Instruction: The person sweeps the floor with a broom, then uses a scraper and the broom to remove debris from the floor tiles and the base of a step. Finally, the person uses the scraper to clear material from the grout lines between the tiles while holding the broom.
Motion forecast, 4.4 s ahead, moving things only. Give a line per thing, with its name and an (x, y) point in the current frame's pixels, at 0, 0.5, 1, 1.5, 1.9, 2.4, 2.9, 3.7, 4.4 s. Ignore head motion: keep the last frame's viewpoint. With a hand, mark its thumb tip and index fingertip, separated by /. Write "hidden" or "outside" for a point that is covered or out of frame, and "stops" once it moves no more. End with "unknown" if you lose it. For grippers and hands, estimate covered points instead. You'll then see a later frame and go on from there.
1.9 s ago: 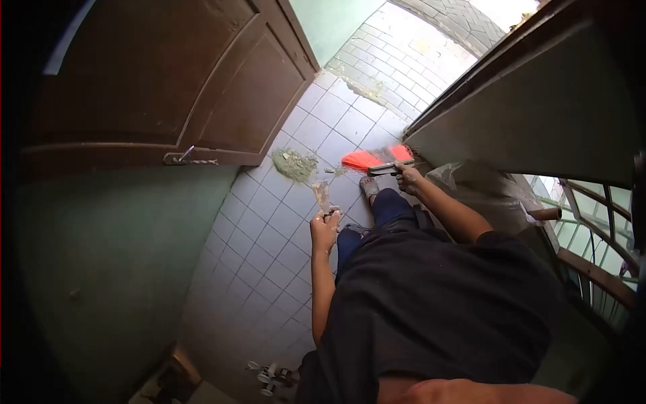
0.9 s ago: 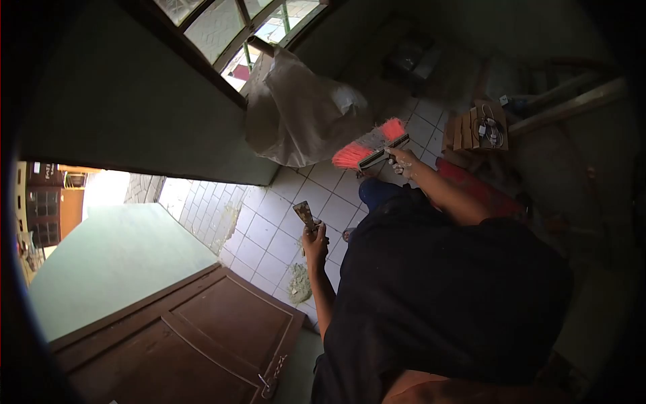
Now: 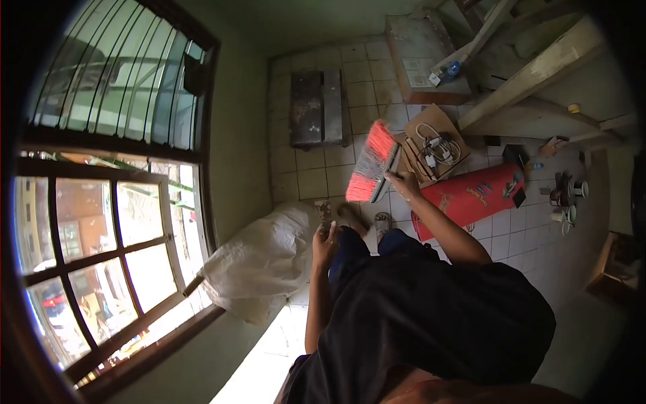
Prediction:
red and gray broom head: (372, 163) (357, 99) (361, 43) (370, 11) (366, 3) (354, 17) (354, 35) (352, 34) (372, 35)
scraper with wooden handle: (324, 215) (302, 114) (311, 44) outside outside (337, 7) (350, 25) (337, 13) (344, 17)
left hand: (334, 222)/(338, 229) (309, 119)/(310, 126) (316, 48)/(314, 58) outside/(323, 7) outside (338, 8)/(335, 14) (350, 25)/(348, 31) (337, 12)/(338, 19) (343, 18)/(340, 22)
right hand: (386, 175)/(393, 184) (372, 111)/(372, 119) (374, 52)/(371, 55) (376, 15)/(377, 18) (371, 5)/(373, 9) (356, 17)/(358, 24) (356, 35)/(360, 42) (358, 29)/(363, 34) (370, 42)/(374, 41)

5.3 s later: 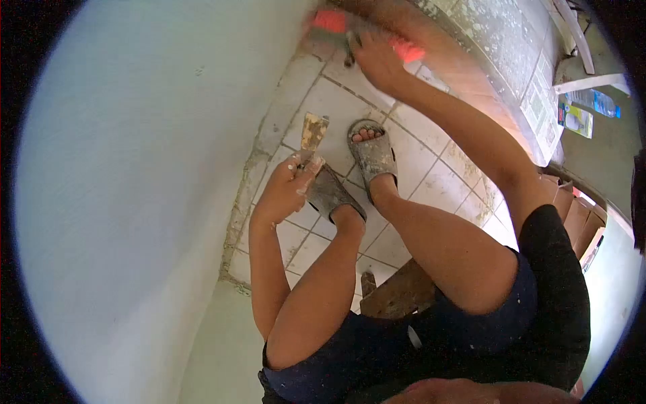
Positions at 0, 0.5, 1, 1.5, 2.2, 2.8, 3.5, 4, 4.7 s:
red and gray broom head: (358, 37) (349, 47) (354, 31) (379, 54) (465, 118) (359, 29) (490, 162) (395, 58) (494, 168)
scraper with wooden handle: (311, 142) (327, 142) (332, 146) (328, 154) (323, 153) (339, 147) (340, 148) (347, 147) (336, 148)
left hand: (322, 163)/(320, 168) (334, 161)/(334, 168) (339, 165)/(337, 169) (336, 171)/(331, 179) (330, 174)/(327, 178) (346, 165)/(343, 173) (346, 168)/(345, 176) (356, 166)/(351, 174) (343, 169)/(341, 172)
right hand: (359, 52)/(357, 41) (349, 63)/(347, 53) (359, 44)/(354, 31) (408, 86)/(402, 68) (473, 154)/(477, 141) (359, 65)/(367, 53) (483, 185)/(495, 175) (381, 77)/(379, 46) (485, 187)/(495, 178)

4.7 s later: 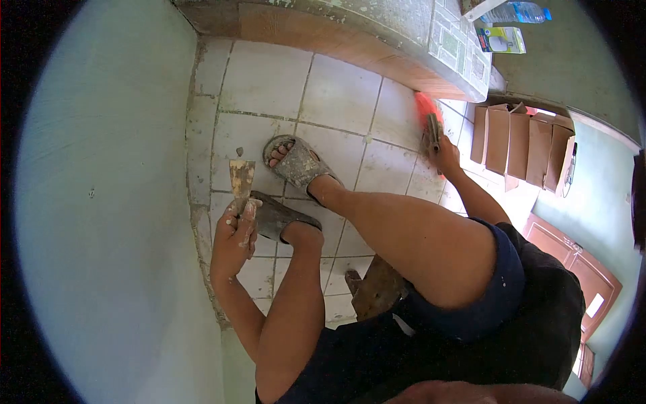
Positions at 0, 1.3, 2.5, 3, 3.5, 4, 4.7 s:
red and gray broom head: (431, 123) (314, 69) (341, 171) (253, 112) (242, 64) (231, 74) (229, 63)
scraper with wooden handle: (241, 187) (239, 167) (241, 195) (228, 192) (224, 207) stops
left hand: (254, 206)/(259, 205) (243, 183)/(261, 189) (240, 210)/(264, 215) (223, 212)/(251, 211) (225, 225)/(247, 221) (222, 223)/(244, 225) (212, 223)/(240, 226)
right hand: (430, 146)/(437, 133) (324, 94)/(321, 70) (373, 182)/(367, 168) (260, 132)/(257, 124) (251, 79)/(257, 70) (243, 85)/(241, 75) (240, 72)/(243, 65)

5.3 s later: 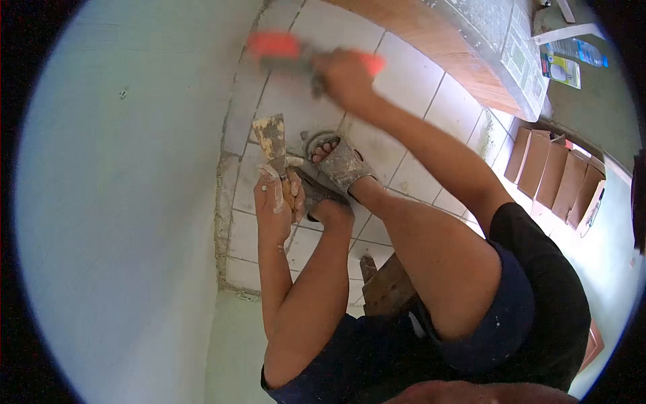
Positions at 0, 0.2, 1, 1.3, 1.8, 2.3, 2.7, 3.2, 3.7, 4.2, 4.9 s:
red and gray broom head: (306, 57) (329, 42) (285, 135) (292, 130) stops
scraper with wooden handle: (274, 148) (277, 142) (318, 94) (338, 59) (330, 26) (334, 58) (322, 44) (307, 18) (311, 20) (305, 64) (281, 41)
left hand: (269, 171)/(294, 181) (276, 156)/(296, 177) (322, 105)/(336, 122) (332, 109)/(315, 114) (326, 141)/(285, 139) (319, 135)/(279, 130) stops
right hand: (322, 82)/(317, 69) (334, 68)/(331, 56) (322, 82)/(314, 92) (332, 42)/(325, 52) (324, 19)/(320, 24) (322, 41)/(318, 48) (311, 28)/(308, 34) (298, 7)/(301, 8) (305, 5)/(305, 7) (292, 47)/(292, 58) (271, 36)/(275, 44)

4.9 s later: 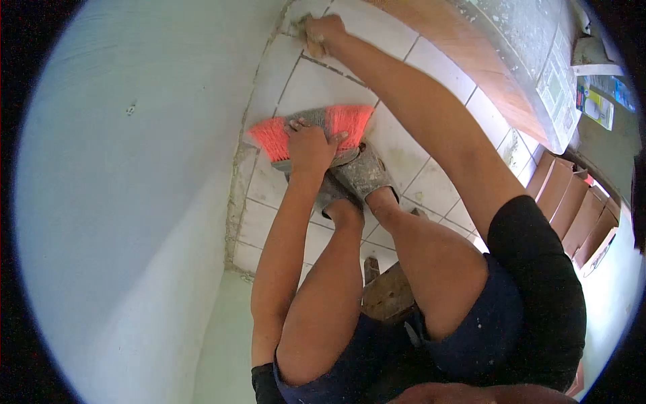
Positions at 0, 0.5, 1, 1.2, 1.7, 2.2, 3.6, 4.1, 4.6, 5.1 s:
scraper with wooden handle: (309, 35) (307, 50) (306, 44) (305, 44) (299, 111) (291, 113) (280, 84) (356, 87) (425, 144) (427, 88)
right hand: (299, 30)/(303, 38) (299, 38)/(302, 43) (298, 36)/(304, 42) (294, 35)/(299, 42) (291, 107)/(306, 104) (276, 107)/(292, 102) (275, 81)/(286, 89) (349, 80)/(352, 91) (418, 130)/(416, 144) (425, 79)/(416, 79)

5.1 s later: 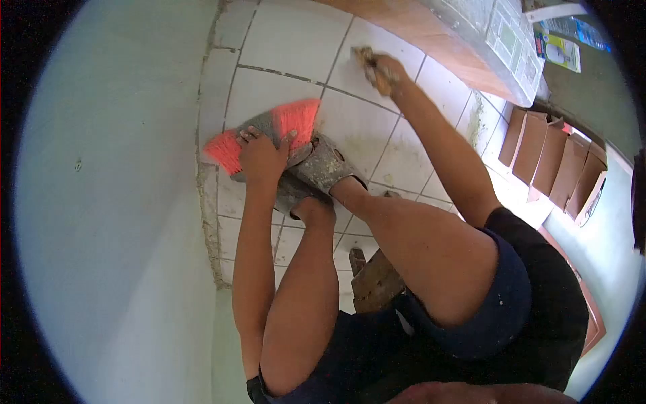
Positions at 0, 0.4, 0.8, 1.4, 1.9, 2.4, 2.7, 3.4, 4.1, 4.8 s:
red and gray broom head: (264, 136) (265, 135) (265, 134) (265, 133) (265, 133) (265, 133) (264, 134) (264, 135) (263, 139) (359, 51)
scraper with wooden handle: (371, 68) (371, 56) (362, 68) (362, 42) (385, 93) (399, 59) (396, 63) (404, 79) (391, 90) (531, 63)
left hand: (293, 138)/(248, 130) (292, 134)/(249, 131) (292, 133)/(248, 130) (293, 133)/(249, 128) (294, 137)/(250, 132) (294, 133)/(251, 132) (292, 134)/(254, 135) (295, 133)/(262, 145) (254, 164)/(227, 179) (364, 32)/(231, 24)
right hand: (368, 59)/(358, 60) (368, 47)/(358, 47) (357, 58)/(344, 56) (361, 22)/(360, 22) (385, 81)/(376, 81) (400, 47)/(391, 46) (395, 49)/(386, 45) (402, 67)/(395, 66) (382, 78)/(378, 79) (517, 220)/(476, 94)

